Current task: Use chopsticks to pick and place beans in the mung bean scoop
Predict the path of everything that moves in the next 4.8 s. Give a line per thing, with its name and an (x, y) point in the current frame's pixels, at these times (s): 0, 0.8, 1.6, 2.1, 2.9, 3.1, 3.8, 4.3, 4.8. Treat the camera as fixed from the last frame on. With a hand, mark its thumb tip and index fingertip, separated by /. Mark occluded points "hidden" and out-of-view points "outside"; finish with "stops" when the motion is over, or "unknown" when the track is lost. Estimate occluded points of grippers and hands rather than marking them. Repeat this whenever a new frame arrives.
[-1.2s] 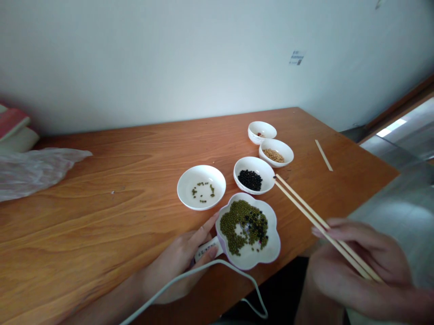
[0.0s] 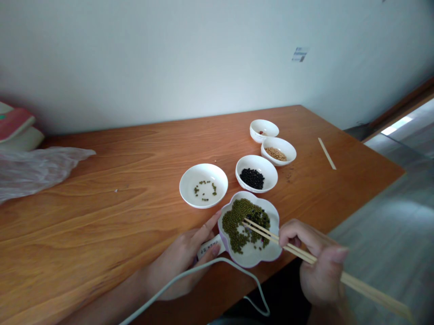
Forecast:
pair of wooden chopsticks: (312, 259) (317, 264) (326, 264) (325, 268) (326, 264) (329, 266) (348, 245) (358, 254) (367, 263)
left hand: (220, 246)/(227, 209) (220, 247)/(227, 209) (219, 246)/(226, 209) (218, 247)/(225, 209) (218, 248)/(225, 209) (218, 247)/(225, 208) (219, 245)/(226, 208) (216, 249)/(227, 233) (211, 259)/(224, 238)
right hand: (344, 256)/(283, 254) (376, 278)/(291, 258) (403, 287)/(301, 259) (373, 275)/(298, 264) (348, 251)/(296, 258) (373, 263)/(302, 262) outside/(332, 235) (402, 235)/(320, 243) (408, 241)/(324, 249)

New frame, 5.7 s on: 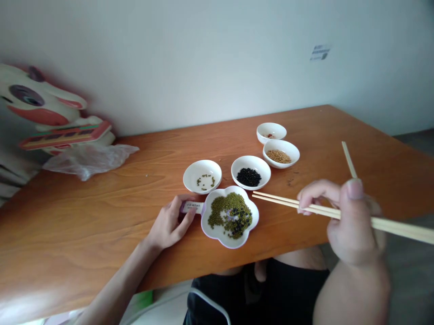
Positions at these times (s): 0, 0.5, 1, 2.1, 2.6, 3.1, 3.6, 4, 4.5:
pair of wooden chopsticks: (332, 213) (297, 189) (297, 200) (277, 224) (258, 183) (271, 198) (269, 199) (272, 196) (279, 193)
left hand: (193, 210)/(193, 200) (195, 203)/(188, 198) (195, 200)/(187, 198) (206, 217)/(203, 232) (200, 216)/(201, 232) (202, 218)/(201, 234) (202, 218)/(199, 235) (201, 218)/(199, 235) (189, 229)/(180, 211)
right hand: (353, 185)/(304, 214) (302, 151)/(281, 190) (317, 180)/(288, 200) (294, 202)/(279, 226) (266, 155)/(258, 191) (280, 170)/(272, 210) (280, 169)/(270, 212) (285, 170)/(271, 207) (293, 169)/(274, 204)

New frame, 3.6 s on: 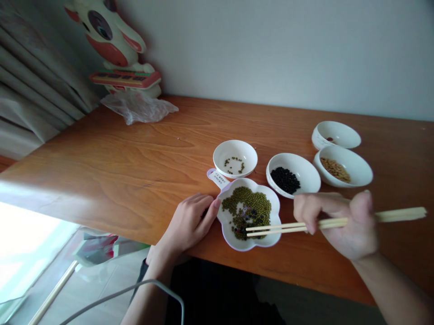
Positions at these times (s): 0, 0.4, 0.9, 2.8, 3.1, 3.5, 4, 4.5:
pair of wooden chopsticks: (325, 224) (330, 221) (344, 224) hidden hidden (367, 261) (339, 202) (321, 218)
left hand: (219, 203)/(210, 218) (219, 202)/(210, 218) (203, 208)/(200, 186) (216, 211)/(209, 210) (230, 225)/(216, 238) (231, 216)/(217, 231) (225, 212)/(215, 227) (221, 210)/(213, 226)
right hand: (373, 193)/(314, 239) (380, 197)/(317, 233) (395, 202)/(325, 232) unknown

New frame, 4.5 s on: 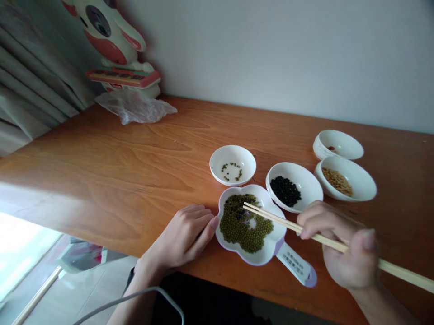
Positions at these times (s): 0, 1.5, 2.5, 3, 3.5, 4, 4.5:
pair of wooden chopsticks: (325, 241) (302, 243) (305, 245) (309, 245) (306, 243) (308, 243) (303, 242)
right hand: (374, 239)/(305, 243) (329, 252)/(283, 239) (338, 252)/(286, 242) (345, 252)/(288, 242) (343, 251)/(285, 240) (350, 252)/(287, 239) (328, 243)/(281, 239)

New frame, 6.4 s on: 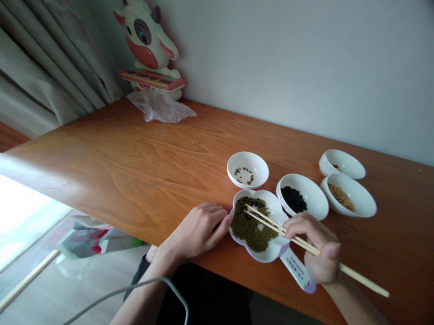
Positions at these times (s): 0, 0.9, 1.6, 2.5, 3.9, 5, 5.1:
pair of wooden chopsticks: (307, 246) (317, 246) (320, 249) (321, 242) (333, 244) (320, 243) (318, 242)
right hand: (342, 253)/(289, 243) (357, 254)/(298, 245) (360, 262)/(298, 243) (336, 227)/(300, 239) (332, 225)/(308, 237) (318, 226)/(294, 242) (319, 227)/(292, 241)

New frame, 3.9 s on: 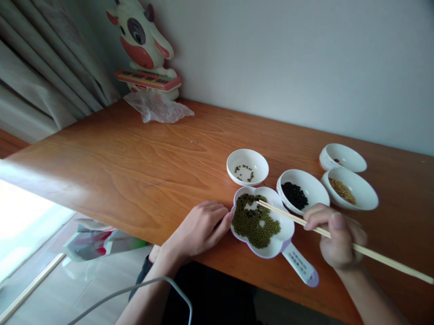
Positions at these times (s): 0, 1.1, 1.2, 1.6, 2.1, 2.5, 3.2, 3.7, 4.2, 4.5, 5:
pair of wooden chopsticks: (334, 237) (321, 236) (319, 236) (323, 241) (320, 238) (322, 240) (322, 239) (322, 241) (318, 240) (319, 240) (313, 238)
right hand: (333, 219)/(309, 231) (319, 220)/(295, 236) (319, 220)/(293, 236) (343, 233)/(295, 242) (330, 225)/(293, 240) (345, 231)/(295, 239) (337, 226)/(295, 241) (344, 230)/(295, 242) (333, 228)/(292, 241) (338, 231)/(292, 241) (330, 232)/(287, 236)

